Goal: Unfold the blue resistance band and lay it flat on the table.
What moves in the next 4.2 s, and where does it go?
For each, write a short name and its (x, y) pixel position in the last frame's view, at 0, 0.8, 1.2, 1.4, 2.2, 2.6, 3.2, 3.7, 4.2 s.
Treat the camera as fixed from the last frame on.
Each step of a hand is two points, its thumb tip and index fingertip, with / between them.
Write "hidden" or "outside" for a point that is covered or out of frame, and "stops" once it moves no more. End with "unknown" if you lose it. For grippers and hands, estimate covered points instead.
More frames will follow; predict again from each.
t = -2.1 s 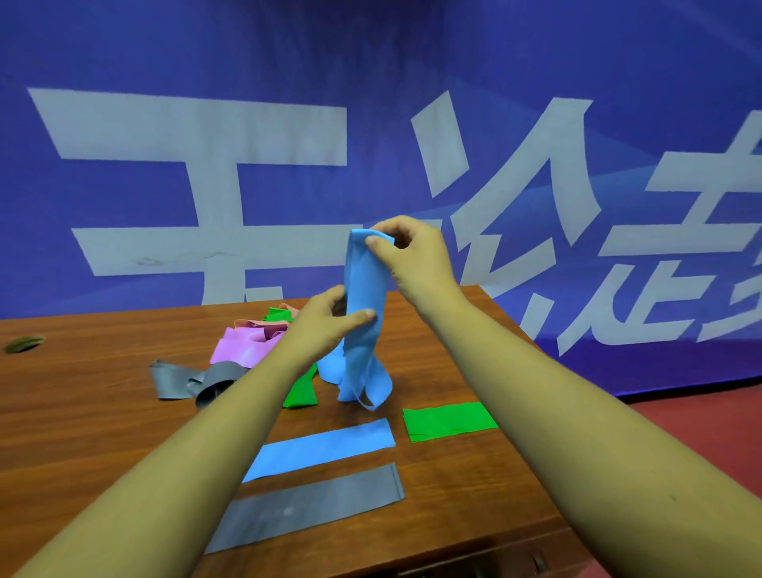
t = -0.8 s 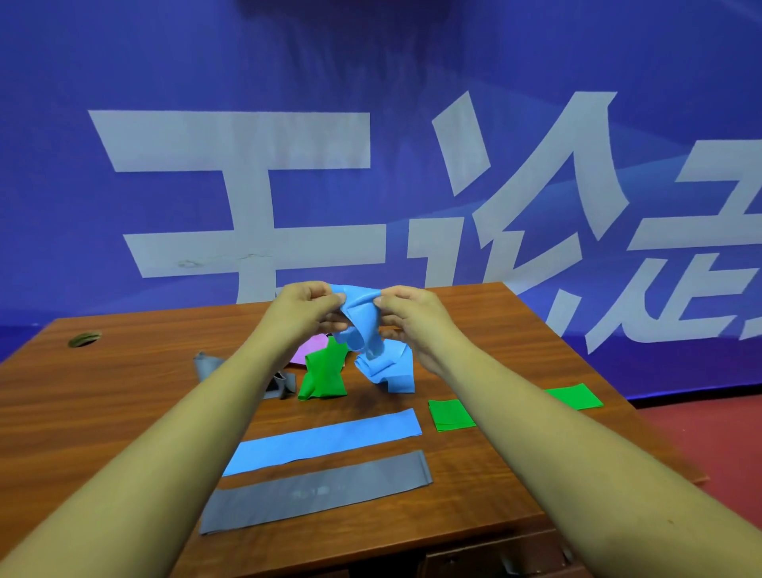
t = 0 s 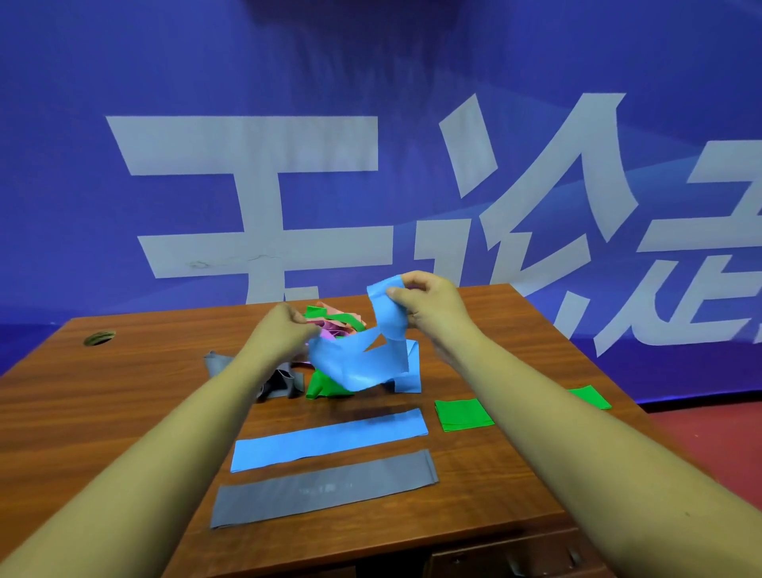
blue resistance band: (369, 358) (355, 356) (380, 327) (373, 334) (369, 315) (375, 321) (381, 325) (372, 328) (345, 358)
left hand: (313, 330)/(305, 330) (366, 298)/(350, 298) (357, 275)/(358, 278) (351, 266)/(348, 281) (368, 328)/(377, 319) (347, 381)/(363, 367) (307, 366)/(317, 363) (317, 379)/(313, 366) (266, 377)/(274, 363)
right hand: (390, 291)/(389, 289) (388, 268)/(390, 269) (381, 267)/(376, 266) (381, 268)/(373, 262) (382, 236)/(378, 242) (406, 233)/(400, 239) (420, 249)/(416, 256) (441, 265)/(433, 272) (432, 319)/(426, 321)

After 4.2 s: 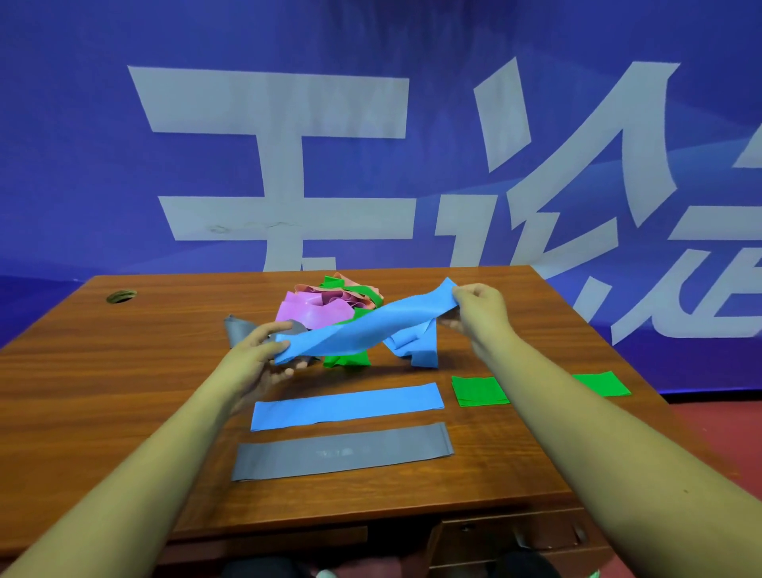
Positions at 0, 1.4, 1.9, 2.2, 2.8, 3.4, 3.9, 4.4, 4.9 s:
blue resistance band: (367, 328) (349, 348) (357, 326) (349, 309) (364, 340) (347, 389) (342, 400) (338, 407) (350, 404)
left hand: (288, 342)/(296, 329) (260, 350)/(266, 359) (332, 307)/(337, 304) (363, 278)/(372, 269) (342, 384)/(344, 385) (259, 396)/(254, 397) (253, 401)/(253, 401) (247, 413)/(246, 396) (363, 360)/(365, 352)
right hand: (456, 294)/(451, 296) (436, 326)/(428, 324) (377, 259)/(365, 258) (374, 217)/(360, 215) (437, 246)/(431, 253) (436, 354)/(438, 358) (435, 373)/(434, 383) (431, 382)/(434, 379) (428, 357)/(424, 341)

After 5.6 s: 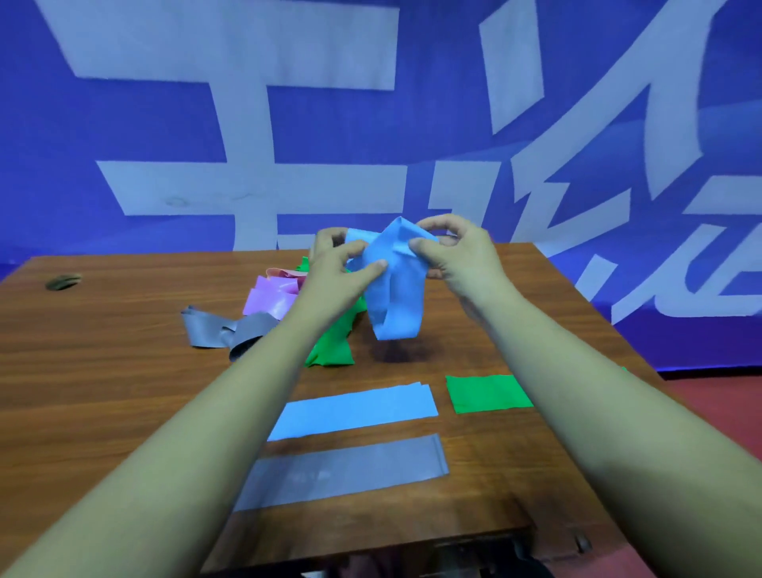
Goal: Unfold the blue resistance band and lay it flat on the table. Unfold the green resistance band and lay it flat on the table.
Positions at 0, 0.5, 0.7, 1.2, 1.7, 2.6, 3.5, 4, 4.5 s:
blue resistance band: (395, 278) (361, 316) (374, 346) (318, 319) (309, 317) (343, 357) (311, 425) (309, 424) (321, 420)
green resistance band: (335, 342) (335, 342) (335, 342) (335, 342) (335, 342) (335, 342) (335, 342) (335, 342) (307, 336)
left hand: (385, 263)/(379, 264) (336, 226)/(333, 212) (346, 239)/(342, 213) (320, 192)/(325, 194) (316, 213)/(333, 210) (257, 399)/(256, 402) (209, 420)/(200, 429) (221, 404)/(218, 395) (310, 366)/(312, 343)
right hand: (414, 246)/(417, 231) (381, 208)/(377, 210) (370, 203)/(368, 204) (363, 172)/(354, 201) (347, 196)/(338, 181) (453, 289)/(455, 294) (413, 388)/(419, 392) (393, 365)/(401, 353) (342, 357)/(342, 349)

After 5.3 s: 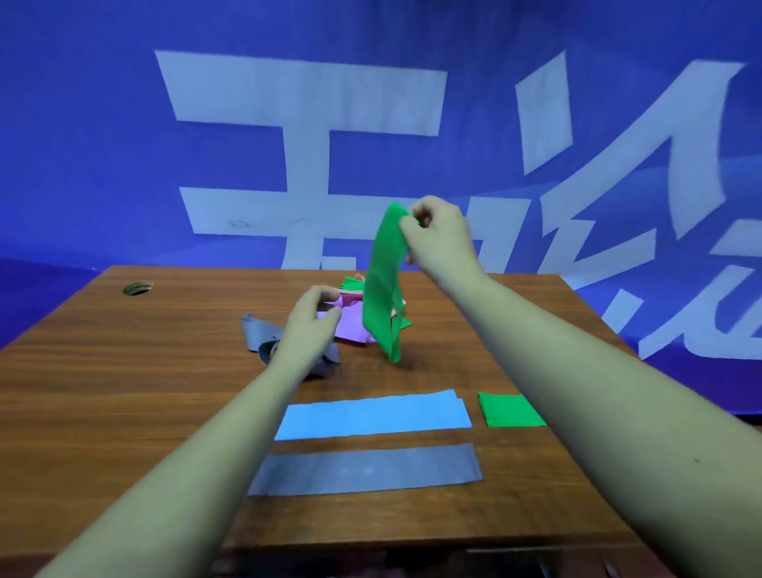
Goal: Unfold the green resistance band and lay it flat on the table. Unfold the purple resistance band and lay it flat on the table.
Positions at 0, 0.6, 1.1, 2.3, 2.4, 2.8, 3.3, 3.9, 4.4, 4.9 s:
green resistance band: (385, 280) (388, 318) (432, 294) (564, 411) (570, 411) (560, 408) (536, 408) (544, 409) stops
purple resistance band: (350, 322) (350, 322) (350, 322) (350, 322) (350, 322) (350, 322) (350, 322) (350, 322) (340, 319) (367, 265)
left hand: (334, 311)/(342, 300) (388, 227)/(395, 238) (419, 331)/(422, 322) (484, 392)/(484, 381) (494, 394)/(494, 383) (490, 402)/(494, 389) (489, 390)/(483, 387) (343, 345)/(335, 321) (327, 338)/(338, 318) (360, 243)/(370, 238)
right hand: (408, 219)/(408, 230) (419, 200)/(420, 212) (441, 206)/(443, 212) (654, 390)/(653, 396) (661, 395)/(663, 399) (648, 400)/(653, 402) (620, 380)/(622, 375) (398, 338)/(401, 332) (363, 324)/(361, 323) (392, 239)/(396, 235)

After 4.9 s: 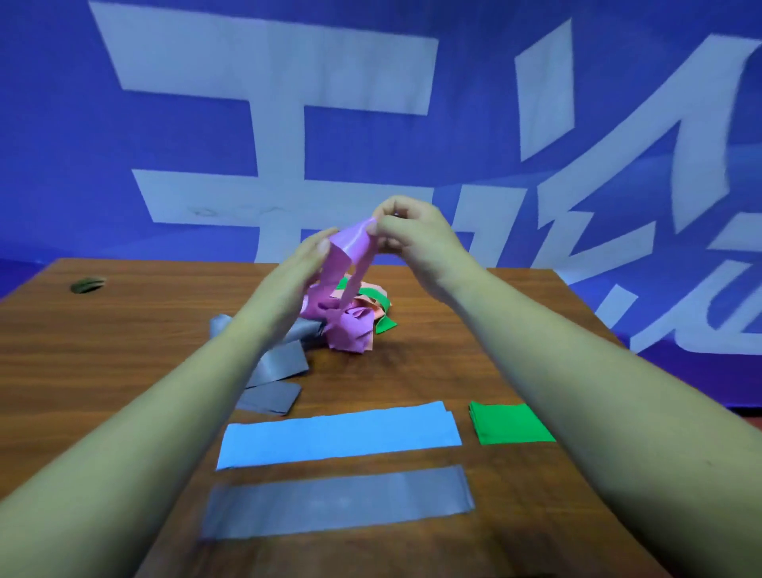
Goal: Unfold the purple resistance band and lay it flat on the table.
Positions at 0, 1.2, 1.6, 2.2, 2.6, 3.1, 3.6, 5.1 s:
purple resistance band: (342, 265) (493, 295) (484, 314) (415, 349) (484, 332) (482, 337) (503, 362) (621, 487)
left hand: (333, 238)/(346, 231) (487, 299)/(477, 302) (464, 295)/(460, 259) (460, 235)/(463, 216) (464, 250)/(472, 261) (449, 370)/(450, 381) (411, 368)/(414, 364) (450, 433)/(451, 428)
right hand: (372, 234)/(376, 228) (493, 190)/(498, 191) (545, 216)/(565, 211) (477, 243)/(475, 241) (484, 219)/(478, 225) (552, 211)/(550, 234) (595, 313)/(594, 327) (627, 422)/(631, 411)

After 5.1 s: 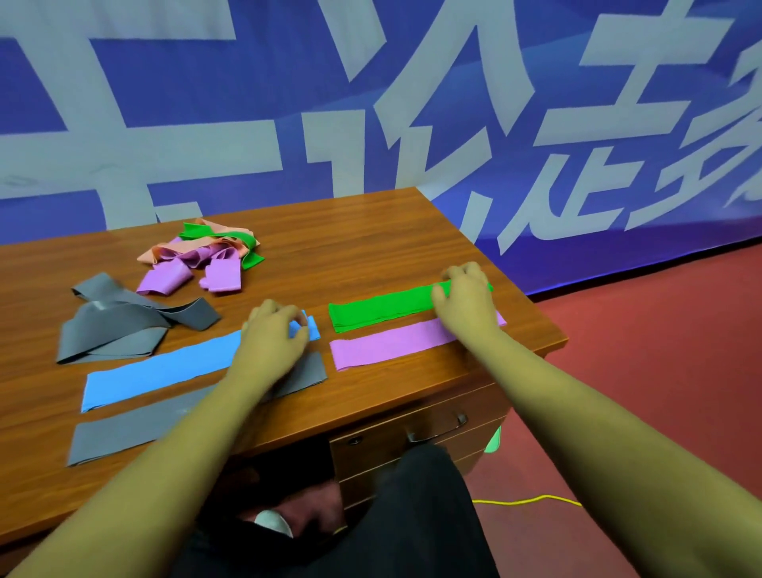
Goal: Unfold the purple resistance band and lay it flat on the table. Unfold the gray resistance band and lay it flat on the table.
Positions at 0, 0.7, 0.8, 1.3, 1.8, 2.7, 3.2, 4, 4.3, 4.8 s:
gray resistance band: (141, 305) (180, 305) (176, 307) (141, 217) (215, 214) (208, 384) (214, 400) (187, 408) stops
gray resistance band: (109, 338) (109, 338) (109, 338) (109, 338) (109, 338) (109, 338) (109, 338) (109, 338) (99, 334) (82, 328)
left hand: (302, 328)/(304, 325) (164, 298)/(163, 299) (161, 284)/(161, 285) (146, 239)/(138, 227) (121, 246)/(125, 245) (65, 403)/(60, 413) (89, 431)/(81, 422) (60, 351)/(53, 339) (81, 330)/(73, 315) (70, 318)/(69, 310)
right hand: (440, 285)/(447, 278) (188, 298)/(195, 283) (172, 285)/(182, 271) (118, 178)/(119, 176) (299, 182)/(301, 178) (298, 344)/(305, 350) (308, 362)/(314, 351) (163, 329)/(169, 307) (155, 318)/(171, 302) (173, 311)/(173, 313)

